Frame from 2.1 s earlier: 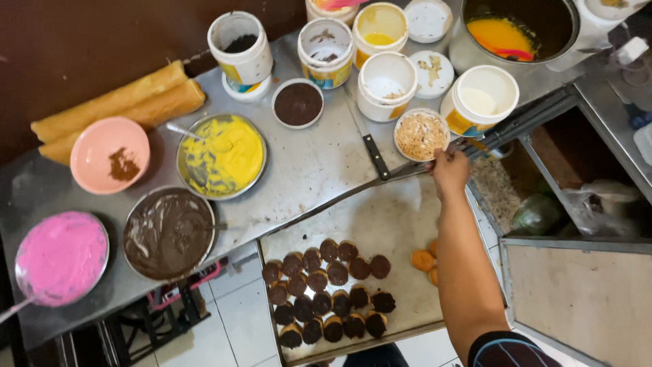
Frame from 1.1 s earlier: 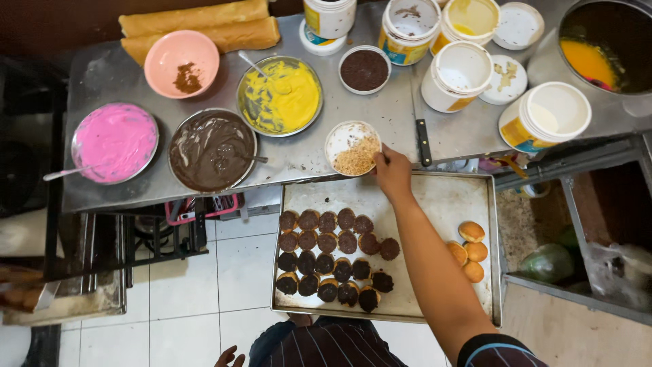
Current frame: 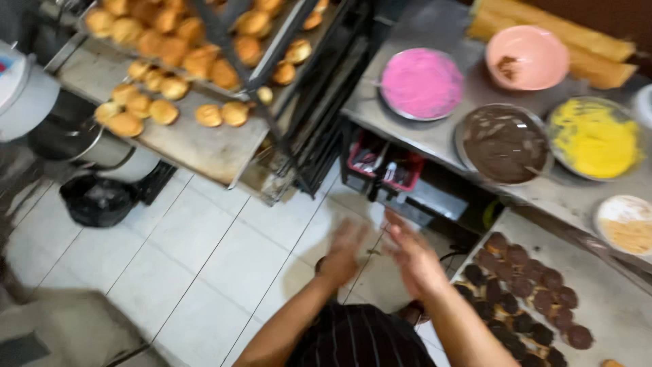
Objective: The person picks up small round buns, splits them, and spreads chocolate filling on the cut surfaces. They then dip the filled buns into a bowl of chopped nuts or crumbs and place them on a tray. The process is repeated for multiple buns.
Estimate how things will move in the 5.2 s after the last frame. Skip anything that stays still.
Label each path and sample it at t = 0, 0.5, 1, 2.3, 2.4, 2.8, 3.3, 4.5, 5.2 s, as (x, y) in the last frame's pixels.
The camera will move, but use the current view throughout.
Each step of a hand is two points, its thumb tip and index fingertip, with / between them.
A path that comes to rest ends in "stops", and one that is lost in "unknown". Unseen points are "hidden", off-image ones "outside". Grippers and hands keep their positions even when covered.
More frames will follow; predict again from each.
metal baking tray of plain buns: (181, 133) (179, 135) (180, 142) (197, 144) (197, 144) (197, 144) (197, 144) hidden hidden
small round bun: (235, 113) (235, 113) (235, 113) hidden hidden hidden (389, 238) (491, 166) (506, 164)
small round bun: (208, 115) (208, 115) (208, 115) (170, 188) (160, 191) (243, 224) (360, 220) (420, 164) (447, 140)
left hand: (369, 259)/(364, 229) (197, 175)/(197, 176) (191, 199)/(187, 191) (156, 236)/(155, 234) (162, 221)/(155, 224) (198, 200)/(211, 203) (358, 203)/(388, 216) (422, 155)/(430, 159) (438, 123)/(451, 125)
right hand: (396, 232)/(379, 220) (353, 266)/(355, 250) (319, 229)/(321, 213) (173, 193)/(152, 178) (175, 196)/(146, 181) (244, 237)/(239, 209) (371, 253)/(401, 217) (489, 168)/(493, 157) (502, 167)/(516, 155)

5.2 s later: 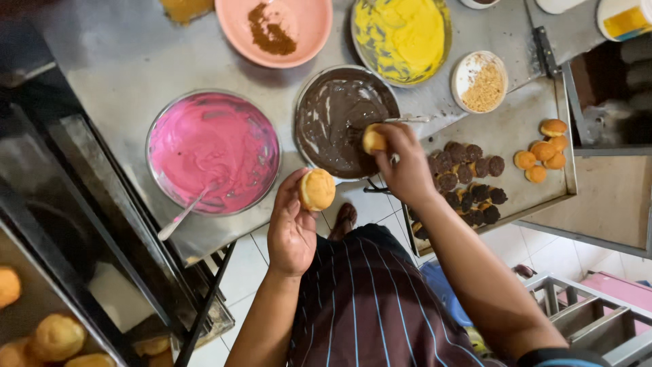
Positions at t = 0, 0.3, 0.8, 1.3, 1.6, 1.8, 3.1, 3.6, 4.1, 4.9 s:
small round bun: (375, 140) (420, 150) (452, 176) (475, 175) (490, 193) (480, 206) (500, 96) (501, 135) (469, 148) (478, 148)
small round bun: (317, 190) (357, 172) (420, 171) (445, 181) (469, 190) (463, 187) (449, 187) (430, 205) (452, 209) (562, 127)
left hand: (296, 196)/(301, 170) (333, 184)/(333, 154) (398, 188)/(388, 154) (424, 194)/(414, 174) (444, 200)/(431, 181) (438, 194)/(425, 178) (432, 195)/(422, 180) (418, 214)/(408, 195) (434, 215)/(434, 198) (487, 207)/(477, 188)
right hand: (378, 152)/(378, 130) (434, 165)/(430, 131) (452, 198)/(450, 177) (481, 198)/(475, 187) (495, 209)/(496, 193) (494, 223)/(489, 217) (518, 97)/(512, 88) (514, 140)/(510, 131) (491, 149)/(483, 145) (526, 141)/(533, 122)

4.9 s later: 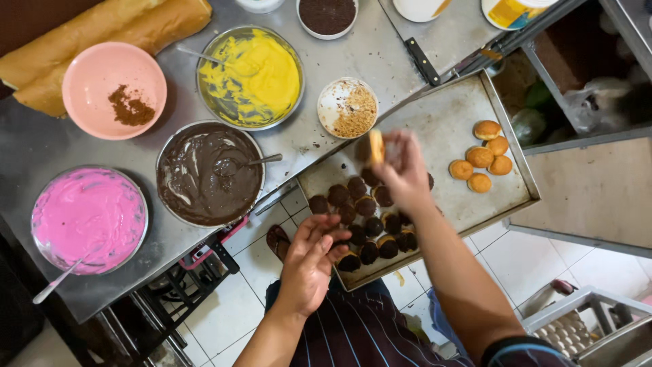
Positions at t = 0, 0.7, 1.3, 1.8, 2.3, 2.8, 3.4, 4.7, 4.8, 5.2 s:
small round bun: (371, 148) (359, 108) (357, 105) (358, 103) (384, 111) (411, 139) (395, 144) stops
white plastic jar of chopped nuts: (421, 9) (421, 9) (421, 9) (421, 9) (421, 9) (421, 9) (421, 9) (330, 138) (318, 114) (329, 84)
left hand: (329, 239)/(325, 219) (268, 266)/(269, 248) (280, 267)/(281, 250) (281, 273)/(281, 255) (290, 271)/(291, 254) (299, 272)/(302, 257) (298, 266)/(297, 253) (349, 149)/(293, 104) (346, 137)/(291, 82) (349, 111)/(346, 49)
right hand: (373, 162)/(379, 141) (377, 105)/(366, 95) (356, 113)/(353, 95) (363, 110)/(353, 97) (395, 115)/(391, 104) (426, 140)/(421, 134) (450, 87)/(448, 83) (377, 146)/(385, 125) (383, 140)/(390, 120) (400, 161)/(405, 150)

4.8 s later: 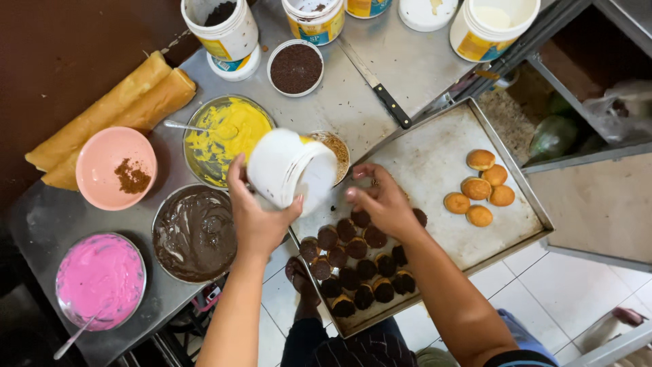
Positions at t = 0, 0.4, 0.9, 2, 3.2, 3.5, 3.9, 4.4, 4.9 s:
small white bowl of chopped nuts: (332, 154) (332, 154) (332, 154) (332, 154) (332, 154) (332, 154) (325, 157) (319, 161) (314, 159)
white plastic jar of chopped nuts: (291, 170) (300, 140) (304, 145) (296, 151) (402, 44) (408, 49) stops
left hand: (302, 201)/(244, 157) (311, 171)/(289, 124) (316, 177)/(302, 136) (314, 184)/(284, 155) (346, 245)/(339, 222) (335, 298)/(335, 283) (324, 311)/(326, 298) (309, 321)/(311, 307) (290, 346)/(289, 330)
right hand: (348, 194)/(358, 171) (374, 210)/(382, 196) (386, 218)/(391, 205) (349, 181)/(355, 171) (425, 67)/(434, 56) (406, 77)/(415, 72) (353, 156)/(352, 147) (349, 157)/(346, 149) (338, 158)/(343, 156)

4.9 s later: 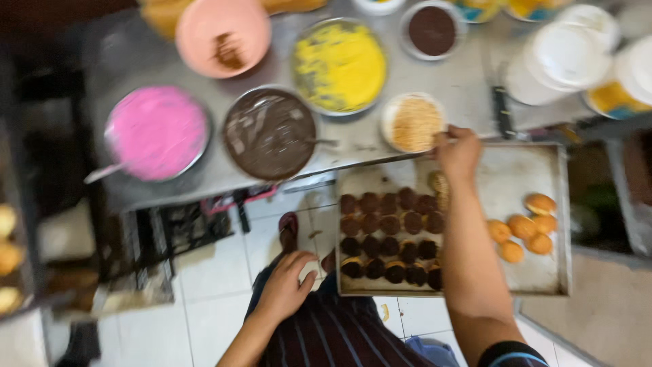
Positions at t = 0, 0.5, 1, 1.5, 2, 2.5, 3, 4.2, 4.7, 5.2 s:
small round bun: hidden hidden hidden hidden (121, 241) (288, 162) (276, 131) (281, 133) (285, 158) (205, 155)
small round bun: hidden (13, 293) (13, 293) (18, 293) (16, 365) (166, 294) (188, 246) (208, 184) (233, 167) (225, 158)
left hand: (315, 271)/(318, 258) (222, 279)/(214, 260) (24, 337)/outside (39, 296)/(22, 287) (31, 361)/(8, 361) (158, 295)/(164, 277) (185, 248)/(192, 229) (198, 188)/(207, 165) (222, 180)/(235, 147) (222, 172)/(232, 147)
right hand: (438, 134)/(441, 135) (367, 171)/(368, 177) (74, 249)/(57, 242) (7, 258)/(6, 212) (126, 258)/(130, 225) (286, 177)/(289, 152) (285, 143)/(275, 125) (287, 139)/(285, 122) (288, 173)/(298, 140) (215, 175)/(189, 159)

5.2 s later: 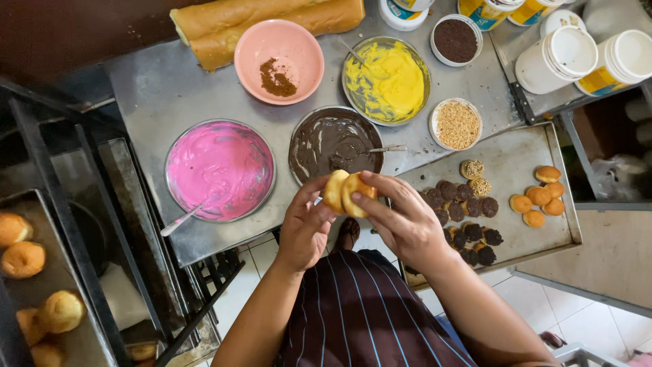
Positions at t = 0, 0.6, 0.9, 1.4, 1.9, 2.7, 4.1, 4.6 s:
small round bun: (358, 194) (345, 222) (368, 158) (354, 160) (378, 196) (378, 214) (457, 111) (471, 124)
small round bun: (336, 192) (331, 196) (304, 197) (308, 197) (348, 190) (360, 192) (396, 230) (404, 229)
left hand: (331, 206)/(329, 180) (322, 206)/(320, 188) (293, 204)/(290, 185) (301, 206)/(297, 189) (344, 204)/(337, 184) (352, 199)/(351, 184) (391, 243)/(399, 224) (401, 240)/(408, 223)
right hand: (365, 211)/(350, 200) (357, 231)/(339, 227) (370, 172)/(366, 158) (359, 172)/(353, 159) (382, 211)/(379, 198) (388, 228)/(370, 223) (458, 125)/(456, 110) (484, 125)/(483, 116)

